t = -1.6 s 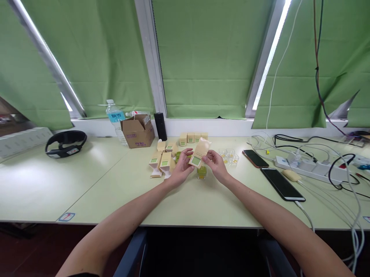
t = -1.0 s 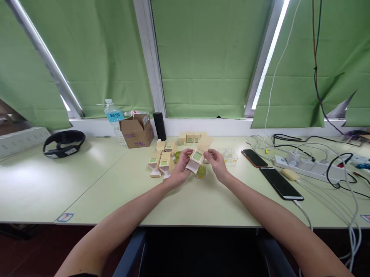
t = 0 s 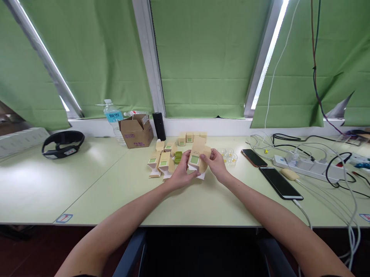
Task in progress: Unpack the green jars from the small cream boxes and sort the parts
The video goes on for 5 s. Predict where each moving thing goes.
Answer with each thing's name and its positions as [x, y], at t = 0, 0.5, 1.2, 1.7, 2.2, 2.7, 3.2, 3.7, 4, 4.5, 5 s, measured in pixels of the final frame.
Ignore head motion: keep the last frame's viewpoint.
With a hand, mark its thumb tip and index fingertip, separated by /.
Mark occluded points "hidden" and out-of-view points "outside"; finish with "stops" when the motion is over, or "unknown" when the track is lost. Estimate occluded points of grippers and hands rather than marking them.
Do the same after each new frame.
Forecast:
small cream box with green label: [198, 156] [198, 156] [191, 151] [225, 134] [220, 141] stops
green jar body: [201, 171] [201, 171] [201, 171] [201, 171] [201, 171] [201, 171] [201, 171] [201, 171] [200, 168] [200, 172] [193, 164]
left hand: [201, 171]/[194, 151] [197, 163]/[193, 159] [188, 153]/[189, 154] [193, 158]/[191, 156] [193, 162]/[193, 159] [193, 163]/[194, 162] [193, 163]/[195, 163] [192, 171]/[198, 162] [198, 172]/[199, 164] [200, 168]/[201, 171] [194, 157]/[189, 161]
right hand: [201, 154]/[205, 153] [197, 161]/[200, 155] [198, 160]/[198, 159] [227, 137]/[228, 137] [226, 142]/[223, 140] [226, 145]/[225, 148] [224, 144]/[223, 149] [223, 141]/[221, 141] [207, 168]/[202, 158] [198, 180]/[199, 165] [204, 178]/[200, 166]

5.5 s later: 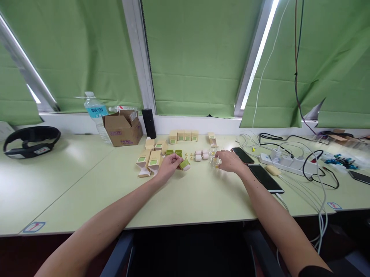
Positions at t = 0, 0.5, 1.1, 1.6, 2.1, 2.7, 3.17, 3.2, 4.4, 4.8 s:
green jar body: [184, 165] [184, 164] [182, 164] [186, 161] [186, 161] [185, 162] [181, 156] [181, 156] [184, 158] [188, 161]
small white inner pot: [187, 168] [188, 166] [186, 164] [188, 164] [188, 163] [190, 160] [207, 144] [207, 144] hidden hidden
left hand: [186, 158]/[181, 162] [185, 158]/[181, 162] [184, 159]/[183, 158] [188, 163]/[191, 157] [185, 161]/[191, 157] [190, 165]/[190, 157] [185, 161]/[183, 153] [184, 160]/[182, 152] [185, 164]/[185, 153] [188, 168]/[190, 155]
right hand: [220, 166]/[216, 159] [205, 158]/[201, 153] [189, 167]/[183, 162] [189, 166]/[186, 159] [189, 165]/[184, 157] [191, 162]/[187, 158] [205, 147]/[206, 143] [205, 148]/[206, 143] [199, 162]/[196, 152] [189, 166]/[187, 156]

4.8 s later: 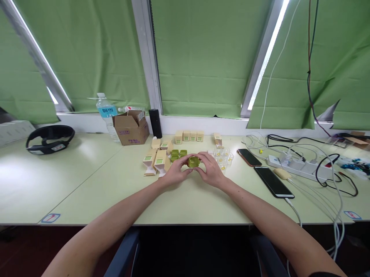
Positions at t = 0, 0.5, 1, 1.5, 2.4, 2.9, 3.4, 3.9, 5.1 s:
green jar body: [193, 162] [194, 161] [195, 162] [194, 162] [194, 165] [194, 164] [182, 157] [182, 158] [184, 166]
left hand: [193, 169]/[196, 155] [194, 164]/[191, 163] [195, 164]/[191, 165] [196, 164]/[187, 160] [194, 170]/[196, 159] [193, 170]/[194, 161] [186, 160]/[184, 152] [186, 163]/[185, 153] [182, 168]/[183, 172]
right hand: [194, 167]/[192, 156] [195, 167]/[194, 156] [194, 167]/[194, 157] [193, 167]/[194, 158] [198, 165]/[194, 164] [198, 163]/[195, 164] [200, 162]/[199, 165] [201, 164]/[200, 168] [205, 169]/[202, 173]

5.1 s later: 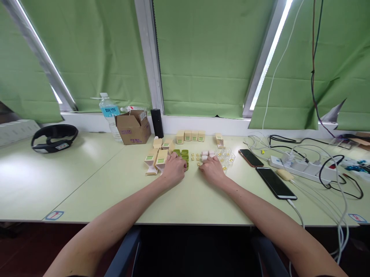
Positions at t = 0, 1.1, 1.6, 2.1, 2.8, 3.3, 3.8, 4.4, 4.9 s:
small cream box with green label: [180, 138] [180, 138] [180, 138] [180, 138] [182, 136] [189, 141] [196, 165] [195, 174] [195, 175]
left hand: [183, 168]/[185, 172] [179, 158]/[181, 156] [179, 148]/[181, 142] [183, 145]/[183, 139] [187, 140]/[185, 135] [186, 142]/[185, 134] [192, 173]/[195, 159] [180, 174]/[190, 163] [180, 176]/[185, 178]
right hand: [206, 169]/[204, 173] [196, 176]/[198, 178] [195, 178]/[197, 179] [195, 178]/[197, 180] [193, 178]/[195, 178] [194, 179]/[195, 179] [203, 176]/[204, 177] [206, 178]/[212, 183] [202, 181]/[211, 183]

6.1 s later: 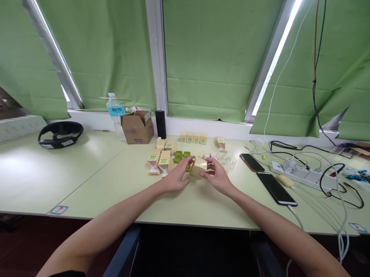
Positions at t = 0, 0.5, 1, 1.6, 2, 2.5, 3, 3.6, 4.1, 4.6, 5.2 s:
small cream box with green label: [199, 168] [192, 169] [193, 172] [192, 168] [192, 168] [192, 168] [192, 171] [181, 158] [184, 155] [195, 165] [199, 160]
green jar with clear cover: hidden hidden hidden hidden hidden hidden hidden [206, 163] [200, 178] stops
left hand: [190, 180]/[195, 159] [196, 175]/[196, 163] [192, 178]/[197, 167] [193, 175]/[193, 165] [193, 174]/[197, 160] [192, 173]/[196, 158] [192, 175]/[202, 163] [181, 163]/[187, 150] [183, 155]/[184, 146] [187, 161]/[195, 154] [194, 171]/[193, 153]
right hand: [200, 173]/[203, 162] [196, 170]/[198, 161] [198, 174]/[199, 161] [210, 163]/[207, 157] [214, 168]/[203, 167] [204, 170]/[204, 177] [199, 173]/[197, 173] [210, 157]/[211, 161] [203, 173]/[201, 175] [201, 168]/[195, 166] [203, 164]/[201, 160]

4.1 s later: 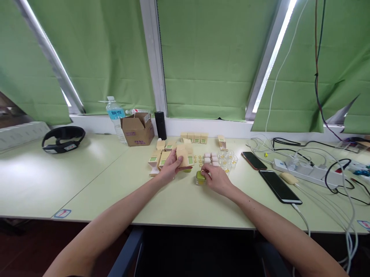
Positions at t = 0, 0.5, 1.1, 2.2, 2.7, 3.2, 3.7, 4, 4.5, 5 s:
small cream box with green label: [184, 155] [195, 165] [199, 160] [200, 159] [200, 162] [201, 167] [186, 156] [186, 154] [213, 131] [213, 138]
left hand: [183, 155]/[184, 146] [187, 162]/[195, 154] [194, 171]/[193, 153] [194, 171]/[196, 157] [196, 173]/[196, 157] [197, 172]/[197, 166] [185, 156]/[182, 155] [184, 155]/[183, 152] [185, 156]/[183, 152] [189, 161]/[187, 158]
right hand: [204, 173]/[202, 174] [201, 168]/[195, 166] [203, 164]/[201, 160] [204, 162]/[205, 159] [203, 163]/[204, 158] [199, 168]/[205, 162] [201, 169]/[204, 162] [199, 171]/[198, 170] [221, 140]/[220, 143] [219, 138]/[218, 138]

